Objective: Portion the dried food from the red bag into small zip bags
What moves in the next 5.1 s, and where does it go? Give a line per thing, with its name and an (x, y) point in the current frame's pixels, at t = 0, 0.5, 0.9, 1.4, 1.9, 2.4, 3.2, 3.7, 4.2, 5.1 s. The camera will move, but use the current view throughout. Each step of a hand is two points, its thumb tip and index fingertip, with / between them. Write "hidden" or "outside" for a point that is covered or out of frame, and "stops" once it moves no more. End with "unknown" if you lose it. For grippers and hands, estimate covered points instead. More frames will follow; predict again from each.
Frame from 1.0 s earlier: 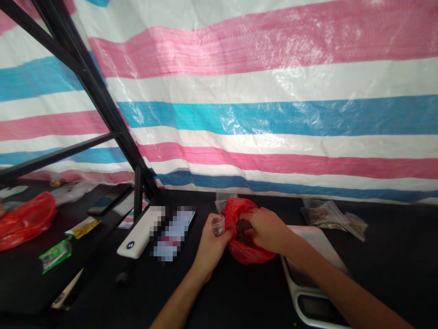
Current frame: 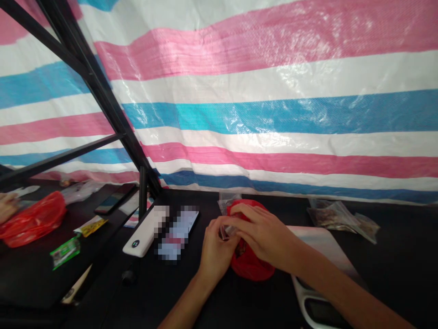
red plastic bag of dried food: (252, 249) (252, 249) (252, 249) (252, 249) (252, 249) (252, 249) (252, 249) (252, 249) (252, 249) (260, 245)
small clear scoop cup: (233, 229) (243, 231) (244, 237) (245, 237) (229, 229) (241, 215) (229, 225) (253, 237) stops
small clear zip bag: (225, 233) (219, 229) (217, 231) (217, 231) (223, 232) (219, 228) (228, 233) (235, 239) (231, 229) (329, 267)
left hand: (239, 231)/(235, 222) (228, 223)/(225, 227) (231, 224)/(226, 229) (231, 220)/(226, 223) (239, 229)/(232, 228) (234, 221)/(227, 221) (242, 233)/(235, 221) (233, 241)/(237, 238) (235, 232)/(237, 224) (239, 270)/(263, 272)
right hand: (243, 232)/(223, 223) (248, 230)/(234, 227) (254, 242)/(240, 237) (251, 240)/(237, 233) (241, 229)/(223, 219) (245, 220)/(236, 210) (242, 225)/(238, 236) (268, 224)/(262, 225) (260, 233)/(256, 234) (318, 246)/(320, 249)

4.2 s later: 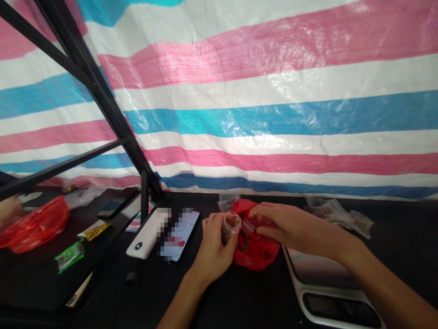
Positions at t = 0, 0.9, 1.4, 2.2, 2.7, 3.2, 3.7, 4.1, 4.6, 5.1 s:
red plastic bag of dried food: (255, 238) (257, 239) (249, 248) (249, 248) (249, 248) (249, 248) (247, 243) (245, 245) (248, 241) (244, 253)
small clear zip bag: (231, 227) (322, 258) (318, 255) (317, 256) (261, 236) (233, 230) (227, 230) (225, 231) (222, 229) (222, 229)
left hand: (234, 230)/(236, 222) (239, 266)/(261, 267) (214, 228)/(218, 212) (202, 215)/(206, 214) (227, 230)/(229, 224) (232, 243)/(237, 226) (230, 236)/(232, 227) (223, 233)/(229, 223) (228, 229)/(230, 223) (233, 232)/(230, 224)
right hand: (257, 229)/(254, 231) (312, 240)/(315, 243) (309, 224)/(308, 231) (310, 230)/(302, 231) (272, 222)/(273, 228) (252, 235)/(245, 234) (254, 214)/(244, 209) (252, 210)/(246, 208) (258, 211)/(252, 210) (254, 215)/(246, 211)

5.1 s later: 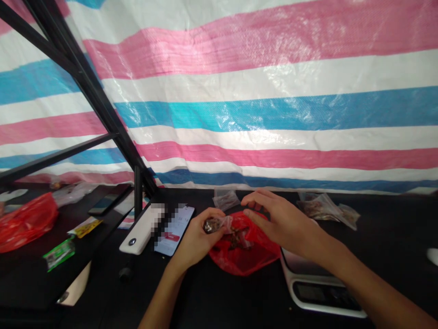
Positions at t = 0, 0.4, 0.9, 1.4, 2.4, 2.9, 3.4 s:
small clear zip bag: (217, 225) (215, 221) (237, 218) (248, 229) (285, 207) (306, 250) (306, 250)
left hand: (228, 228)/(226, 220) (220, 215)/(219, 212) (220, 228)/(210, 208) (224, 245)/(227, 247) (218, 280)/(211, 296) outside (299, 318)/(289, 316)
right hand: (249, 211)/(241, 208) (238, 229)/(232, 224) (247, 210)/(234, 211) (266, 212)/(247, 208) (302, 188)/(288, 180) (297, 215)/(286, 210) (310, 213)/(300, 211)

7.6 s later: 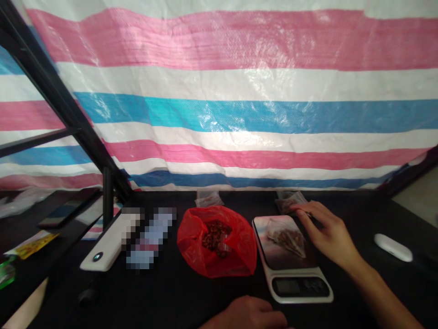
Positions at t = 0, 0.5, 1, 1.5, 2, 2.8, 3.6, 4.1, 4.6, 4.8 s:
small clear zip bag: (287, 239) (283, 235) (268, 245) (267, 253) (265, 261) (266, 257) (266, 193) hidden hidden hidden
small clear zip bag: hidden hidden hidden hidden hidden hidden (205, 197) (205, 197) (206, 194) (223, 192)
right hand: (297, 213)/(290, 212) (278, 230)/(272, 212) (270, 241)/(269, 224) (272, 247)/(269, 240) (274, 244)/(277, 241) (266, 245)/(264, 240) (278, 186)/(277, 184) (232, 188)/(226, 188) (215, 189)/(217, 192) (226, 187)/(229, 198)

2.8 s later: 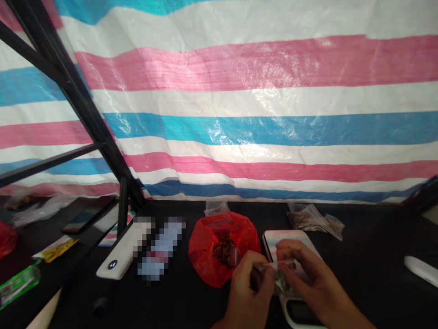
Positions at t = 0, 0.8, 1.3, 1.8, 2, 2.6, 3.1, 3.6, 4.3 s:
small clear zip bag: (279, 277) (276, 207) hidden hidden hidden hidden hidden hidden hidden
small clear zip bag: hidden (214, 208) (214, 208) (215, 206) (233, 206) (216, 226) (221, 235) (228, 248) (208, 230)
left hand: (271, 267)/(270, 276) (277, 285)/(290, 290) unknown
right hand: (279, 264)/(277, 258) (290, 200)/(288, 197) (242, 201)/(236, 199) (225, 200)/(226, 203) (237, 201)/(239, 211) (235, 251)/(228, 244) (240, 259)/(238, 254) (241, 247)/(234, 251) (239, 261)/(238, 251)

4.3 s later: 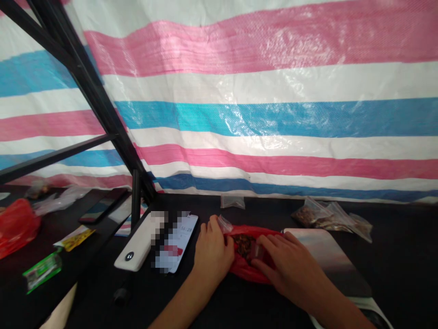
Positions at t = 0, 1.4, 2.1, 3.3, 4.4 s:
small clear scoop cup: (257, 250) (255, 243) (247, 240) (259, 232) (254, 258)
small clear zip bag: (224, 225) (219, 220) (241, 246) (233, 233) (228, 233)
left hand: (223, 234)/(222, 221) (232, 227)/(230, 217) (242, 247)/(247, 236) (239, 232)/(235, 231) (233, 242)/(234, 222)
right hand: (258, 258)/(256, 247) (259, 245)/(247, 233) (261, 249)/(243, 238) (266, 236)/(254, 226) (270, 260)/(252, 254)

